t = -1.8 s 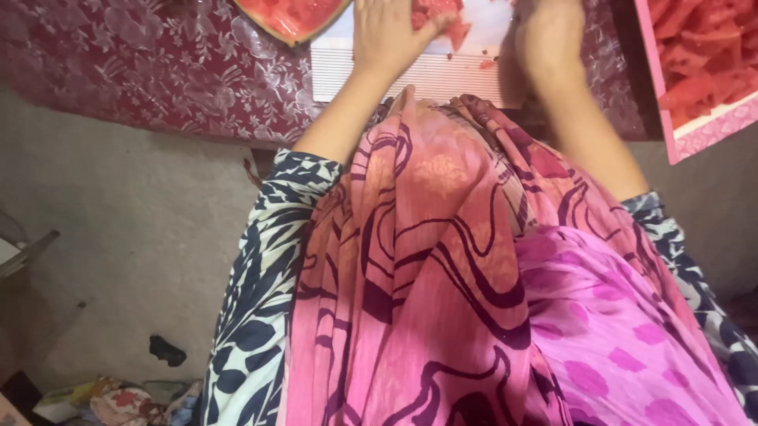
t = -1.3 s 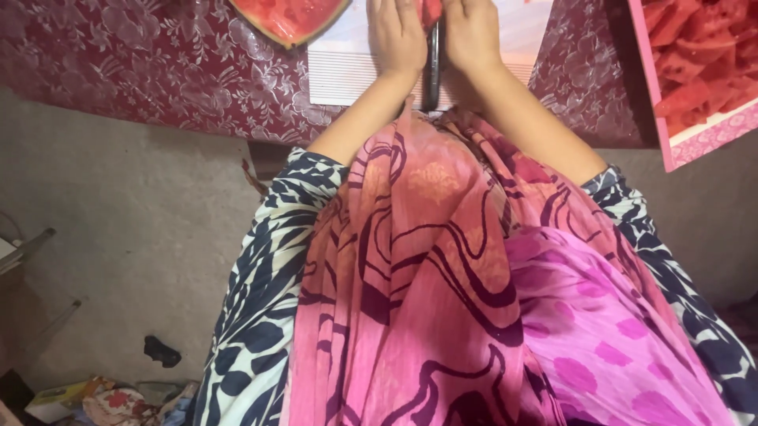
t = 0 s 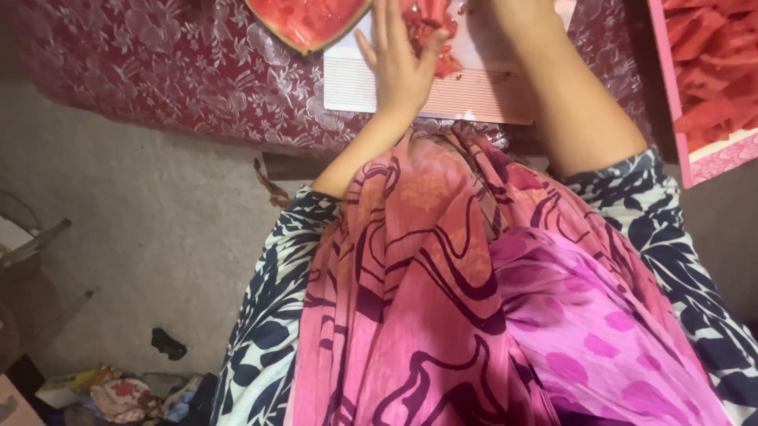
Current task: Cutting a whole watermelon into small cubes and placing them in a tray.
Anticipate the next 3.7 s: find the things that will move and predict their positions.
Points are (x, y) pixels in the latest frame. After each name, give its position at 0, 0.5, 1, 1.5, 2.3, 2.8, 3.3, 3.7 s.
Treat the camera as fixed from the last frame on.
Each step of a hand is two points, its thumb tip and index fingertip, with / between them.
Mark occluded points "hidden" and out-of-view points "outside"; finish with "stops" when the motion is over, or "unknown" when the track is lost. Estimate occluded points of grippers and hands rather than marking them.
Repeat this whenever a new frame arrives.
black-handled knife: hidden (504, 42) (430, 90) (431, 72) (485, 29) (567, 24) outside outside
large handful of watermelon cubes: (431, 26) (435, 26) (439, 25) (437, 15) outside outside outside (561, 7)

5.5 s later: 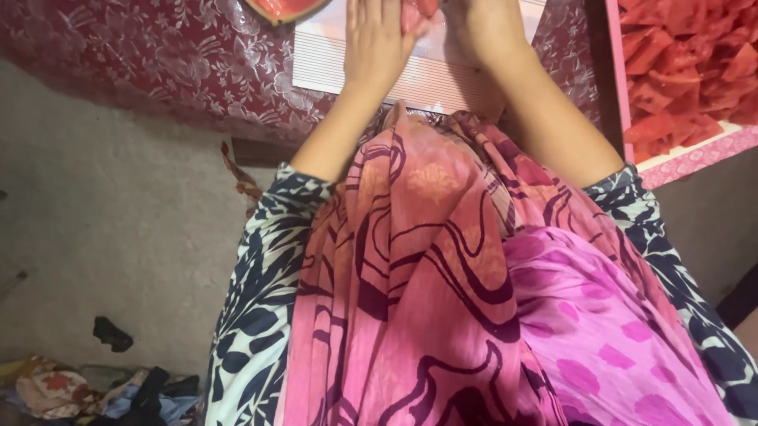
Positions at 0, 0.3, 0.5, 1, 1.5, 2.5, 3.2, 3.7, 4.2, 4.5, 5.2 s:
black-handled knife: hidden (436, 48) (434, 56) (433, 55) (481, 15) outside outside outside (466, 36) (468, 60) (547, 74)
handful of watermelon cubes: (418, 12) (432, 2) outside outside outside (579, 3) hidden hidden hidden hidden hidden
small handful of watermelon bits: hidden hidden hidden hidden (159, 177) (159, 177) (159, 177) outside (499, 4) outside hidden

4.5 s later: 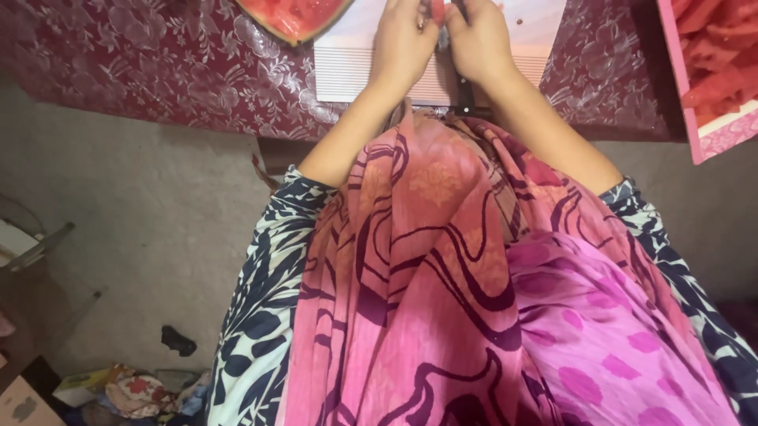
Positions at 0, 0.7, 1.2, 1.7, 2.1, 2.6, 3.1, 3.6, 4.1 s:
black-handled knife: (454, 53) (530, 62) outside outside outside outside (473, 9) hidden hidden
small watermelon wedge with rind: (294, 13) (294, 13) (294, 13) (294, 13) (294, 13) (294, 13) (394, 4) (418, 14) (446, 23)
small handful of watermelon bits: (436, 12) hidden hidden (652, 90) hidden hidden hidden hidden hidden
left hand: (434, 17)/(429, 2) outside outside outside outside outside outside outside (347, 0)/outside
right hand: (450, 4)/outside outside outside outside outside outside outside unknown

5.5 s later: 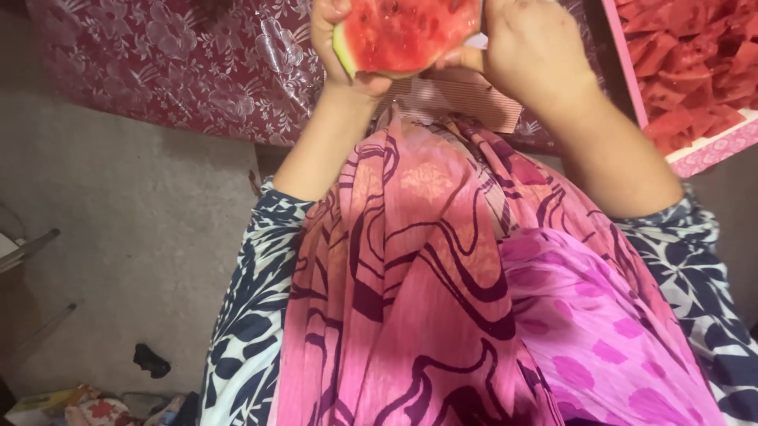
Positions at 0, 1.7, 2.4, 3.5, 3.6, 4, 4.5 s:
black-handled knife: hidden hidden hidden (490, 28) (482, 27) (454, 25) (483, 20)
small watermelon wedge with rind: (405, 28) hidden (398, 18) (330, 28) stops
right hand: (443, 70)/(494, 6) (482, 35)/(525, 29) (414, 53)/(451, 45) (476, 44)/(484, 9) unknown

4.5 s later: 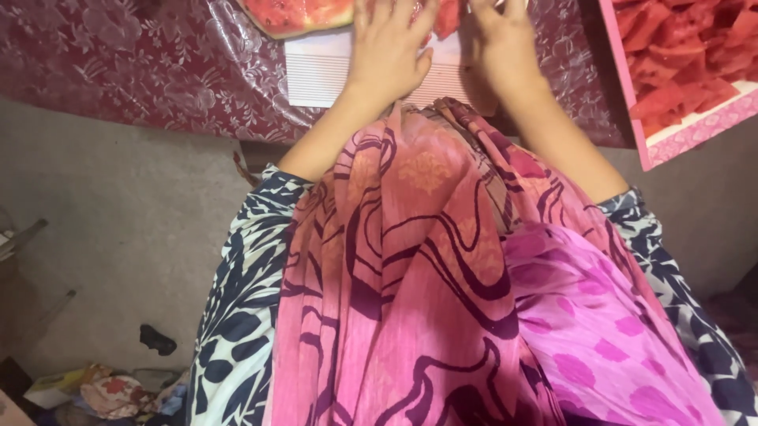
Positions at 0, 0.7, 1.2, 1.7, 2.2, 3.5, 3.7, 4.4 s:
black-handled knife: (468, 7) outside outside (460, 10) (454, 14) hidden hidden (462, 45)
rindless watermelon flesh chunk: (432, 17) (432, 17) (432, 17) (433, 13) (435, 17) (455, 31) (456, 31) (446, 34)
left hand: (426, 48)/(432, 8) (431, 44)/(441, 17) (437, 45)/outside (430, 41)/outside (432, 40)/outside (445, 45)/(429, 19) (440, 32)/(433, 19) (439, 23)/(434, 21)
right hand: (489, 30)/outside (477, 11)/outside unknown

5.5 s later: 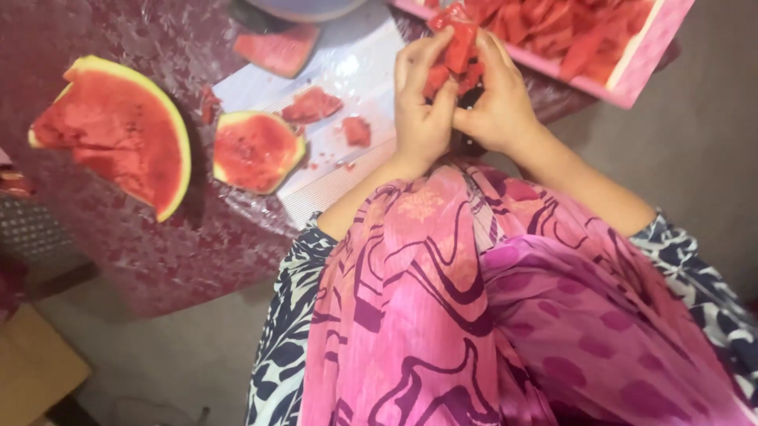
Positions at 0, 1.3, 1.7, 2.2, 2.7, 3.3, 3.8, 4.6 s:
black-handled knife: hidden outside (473, 15) (456, 66) (437, 90) (428, 98) (428, 117) (490, 64)
rindless watermelon flesh chunk: (454, 53) (534, 17) hidden hidden hidden hidden hidden hidden
handful of watermelon pieces: (326, 114) (326, 114) (326, 114) (326, 114) (421, 89) (410, 99) (410, 96) (505, 7)
left hand: (452, 82)/(448, 35) (535, 26)/(525, 4) (450, 47)/(436, 27) (426, 122)/(387, 85) (437, 124)/(394, 83) (424, 115)/(401, 90) (410, 118)/(398, 91) (467, 64)/(442, 19)
right hand: (438, 104)/(463, 31) (546, 23)/outside (491, 42)/(483, 7) (459, 79)/(454, 53) (439, 97)/(433, 76) (429, 116)/(419, 88) (417, 120)/(414, 96) (469, 70)/outside

